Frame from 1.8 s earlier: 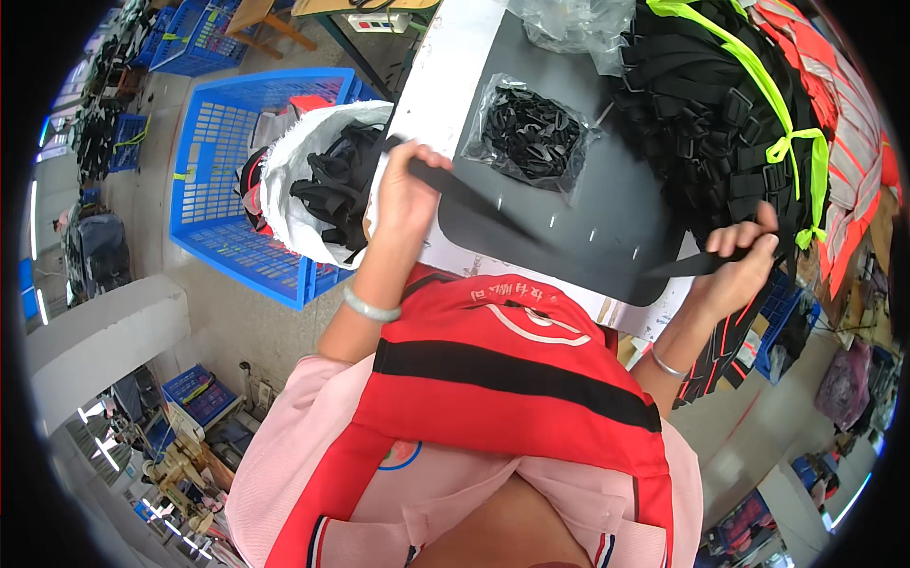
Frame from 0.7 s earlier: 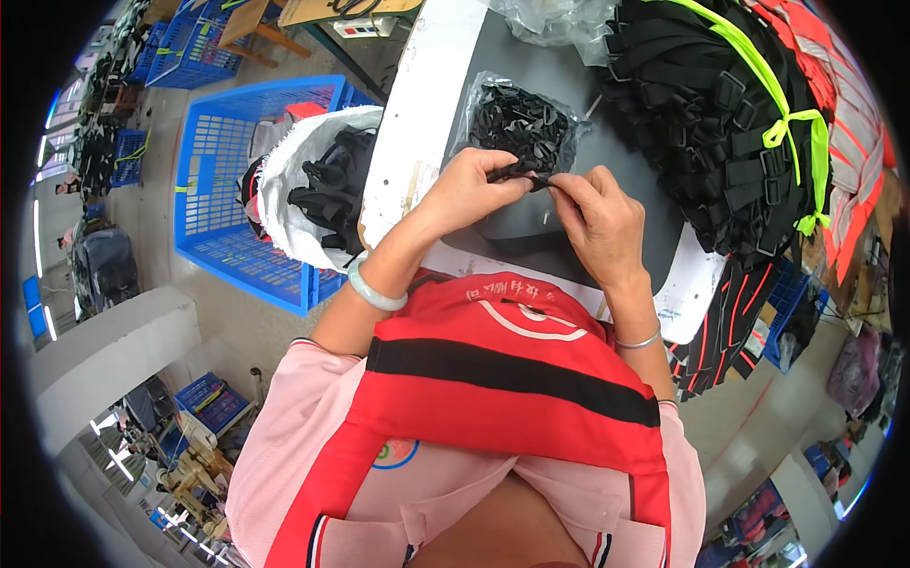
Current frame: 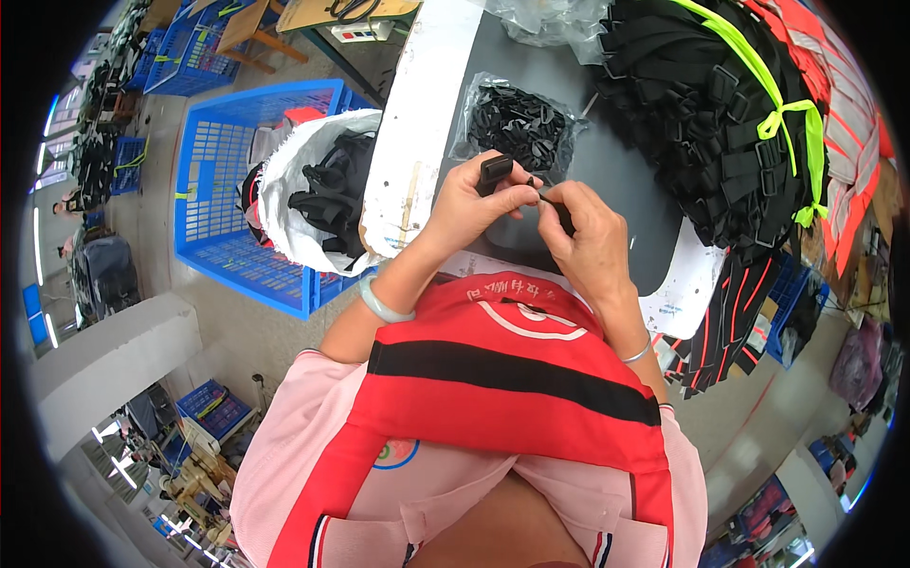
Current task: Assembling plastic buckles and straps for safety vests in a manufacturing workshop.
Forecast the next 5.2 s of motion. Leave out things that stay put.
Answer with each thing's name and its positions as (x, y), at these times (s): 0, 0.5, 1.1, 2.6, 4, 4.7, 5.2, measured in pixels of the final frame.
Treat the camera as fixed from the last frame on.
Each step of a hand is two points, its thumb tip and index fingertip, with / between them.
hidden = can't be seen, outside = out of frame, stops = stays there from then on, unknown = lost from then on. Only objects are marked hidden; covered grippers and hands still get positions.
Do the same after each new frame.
black webbing strap with slider: (523, 260) (523, 267) (529, 267) (550, 270) (554, 263) (401, 190) (320, 164)
left hand: (531, 192)/(527, 182) (540, 205)/(543, 199) (550, 188)/(544, 190) (554, 246)/(555, 204) (555, 235)/(553, 213) (229, 184)/(238, 185) (314, 186)/(304, 183)
right hand: (549, 208)/(554, 202) (559, 208)/(564, 204) (551, 208)/(553, 208) (578, 215)/(565, 196) (570, 207)/(567, 204) (524, 228)/(530, 204) (661, 100)/(650, 79)

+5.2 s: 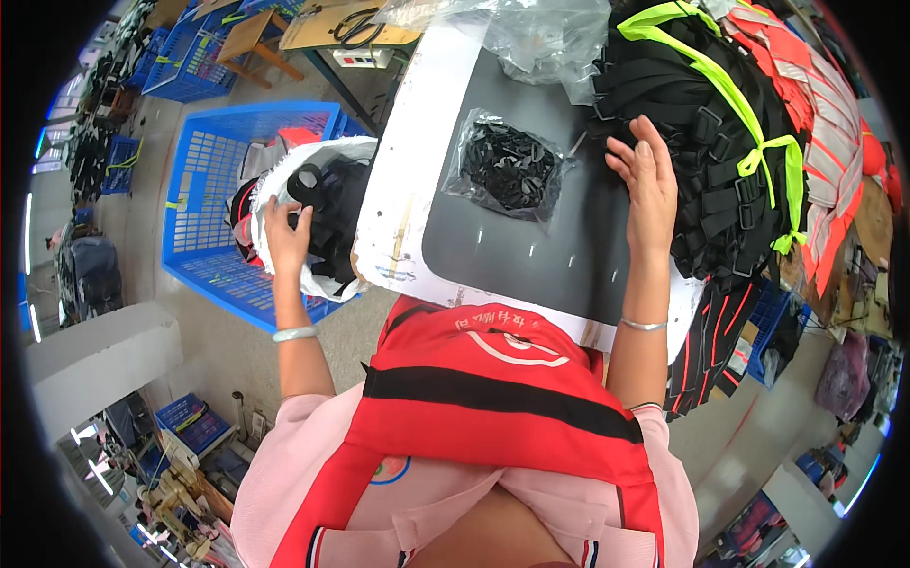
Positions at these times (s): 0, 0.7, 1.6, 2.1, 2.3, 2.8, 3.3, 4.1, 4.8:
black webbing strap with slider: (313, 187) (337, 182) stops
black webbing strap with slider: hidden (628, 151) (515, 284) (504, 288) (523, 304) (512, 303) (524, 311) (510, 305) (513, 304)
small black plastic buckle: hidden hidden hidden (524, 190) (526, 194) (531, 211) (541, 231) (525, 228) (537, 237)
left hand: (307, 209)/(298, 206) (558, 217)/(556, 208) (510, 176)/(503, 157) (523, 200)/(523, 192) (526, 206)/(524, 200) (520, 201)/(525, 203) (536, 227)/(537, 220) (516, 230)/(525, 217) (530, 233)/(531, 225)
right hand: (648, 142)/(638, 121) (615, 200)/(603, 182) (582, 238)/(568, 243) (530, 201)/(535, 192) (536, 206)/(541, 203) (544, 209)/(549, 212) (557, 222)/(560, 226) (542, 226)/(549, 231) (549, 227)/(555, 225)

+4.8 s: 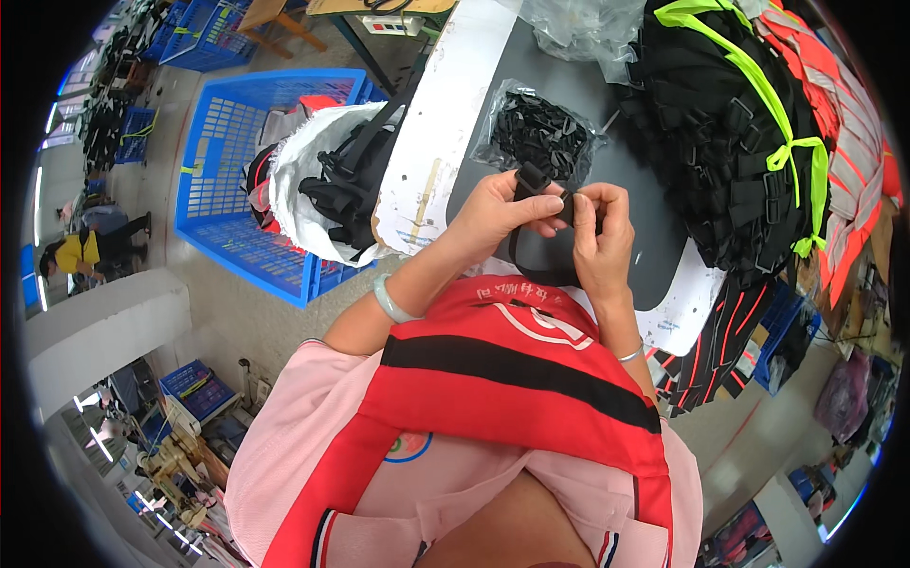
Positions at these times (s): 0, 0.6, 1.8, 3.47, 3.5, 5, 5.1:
black webbing strap with slider: (537, 274) (546, 279) (560, 257) (556, 257) (554, 257) hidden hidden
black webbing strap with slider: hidden hidden hidden hidden hidden (607, 205) (632, 216)
left hand: (559, 202)/(560, 195) (551, 200)/(553, 184) (557, 264)/(564, 222) (563, 237)/(557, 228) (559, 233)/(554, 228) (577, 216)/(580, 203) (541, 225)/(542, 215)
right hand: (578, 198)/(584, 197) (576, 225)/(574, 229) (587, 241)/(575, 233) (583, 221)/(574, 211) (577, 218)/(572, 209) (654, 184)/(640, 160) (707, 196)/(691, 161)

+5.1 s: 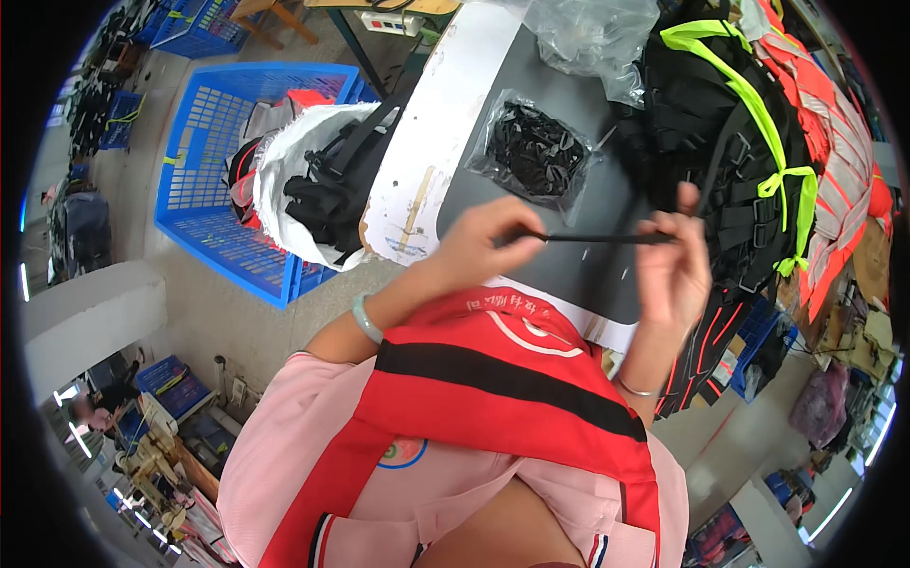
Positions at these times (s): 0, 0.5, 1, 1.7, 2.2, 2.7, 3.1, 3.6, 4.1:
black webbing strap with slider: (626, 239) (530, 271) (546, 243) (528, 246) (521, 256) (518, 261) (529, 288) (514, 285) (523, 286)
small black plastic buckle: hidden hidden hidden (539, 188) (540, 187) (547, 217) (545, 219) (542, 222) (544, 232)
left hand: (536, 242)/(537, 232) (484, 159)/(481, 158) (516, 173)/(514, 159) (531, 170)/(526, 164) (530, 175)/(527, 170) (540, 208)/(547, 194) (563, 205)/(565, 192) (516, 166)/(543, 166) (527, 184)/(538, 176)
right hand: (700, 223)/(687, 188) (649, 240)/(633, 245) (591, 232)/(581, 245) (549, 200)/(550, 218) (547, 200)/(546, 210) (557, 216)/(561, 228) (568, 210)/(564, 205) (561, 205)/(546, 212) (549, 213)/(539, 216)

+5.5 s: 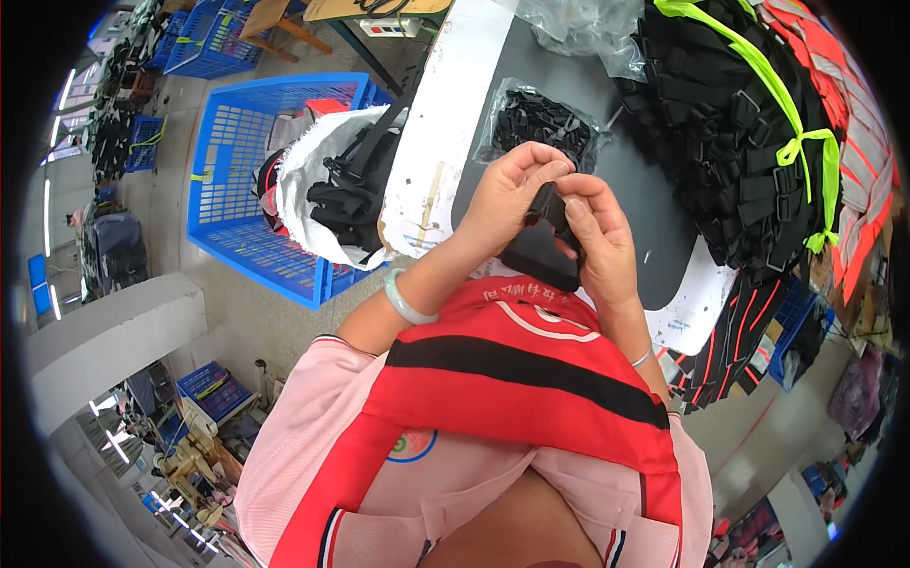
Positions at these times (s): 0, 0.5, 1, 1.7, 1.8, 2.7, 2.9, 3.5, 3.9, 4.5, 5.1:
black webbing strap with slider: (537, 267) (551, 252) (560, 262) (640, 233) (644, 241) (590, 271) (594, 271) (582, 237) (558, 267) (570, 272) (438, 190)
left hand: (556, 161)/(561, 165) (553, 162)/(557, 154) (569, 207)/(572, 201) (555, 252)/(552, 214) (554, 251)/(551, 212) (568, 258)/(575, 224) (570, 261)/(582, 227) (600, 253)/(590, 221) (582, 220)/(573, 229) (542, 256)/(523, 254) (284, 179)/(296, 179)
right hand: (572, 201)/(561, 183) (572, 214)/(565, 194) (589, 217)/(582, 217) (782, 235)/(784, 226) (796, 244)/(794, 236) (595, 234)/(600, 238) (604, 227)/(609, 234) (624, 208)/(608, 214) (603, 210)/(604, 205) (580, 294)/(601, 262) (570, 250)/(576, 215)

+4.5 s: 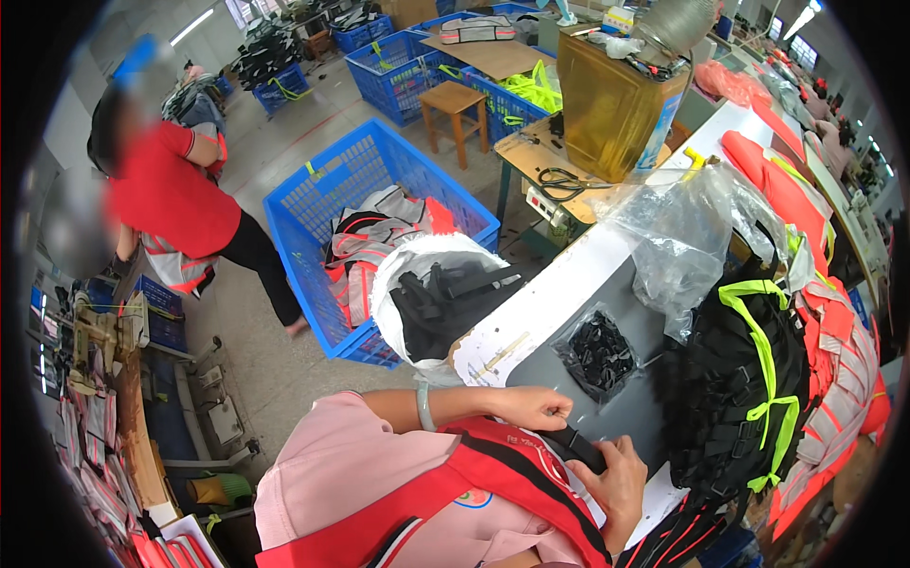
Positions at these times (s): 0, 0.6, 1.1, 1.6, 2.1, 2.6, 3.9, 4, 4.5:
black webbing strap with slider: (576, 447) (544, 354) (444, 270) hidden hidden hidden hidden hidden hidden
left hand: (564, 429)/(551, 422) (471, 278)/(475, 283) (444, 284)/(434, 271) (463, 321)/(470, 303) (468, 326)/(470, 324) (506, 293)/(512, 290) (558, 344)/(553, 341) (581, 355)/(586, 339) (600, 355)/(597, 360)
right hand: (575, 465)/(599, 450) (587, 432)/(601, 412) (562, 424)/(567, 409) (561, 426)/(568, 414) (586, 413)/(593, 405) (672, 359)/(667, 356) (654, 446)/(639, 444) (624, 433)/(610, 435) (611, 408)/(593, 422)

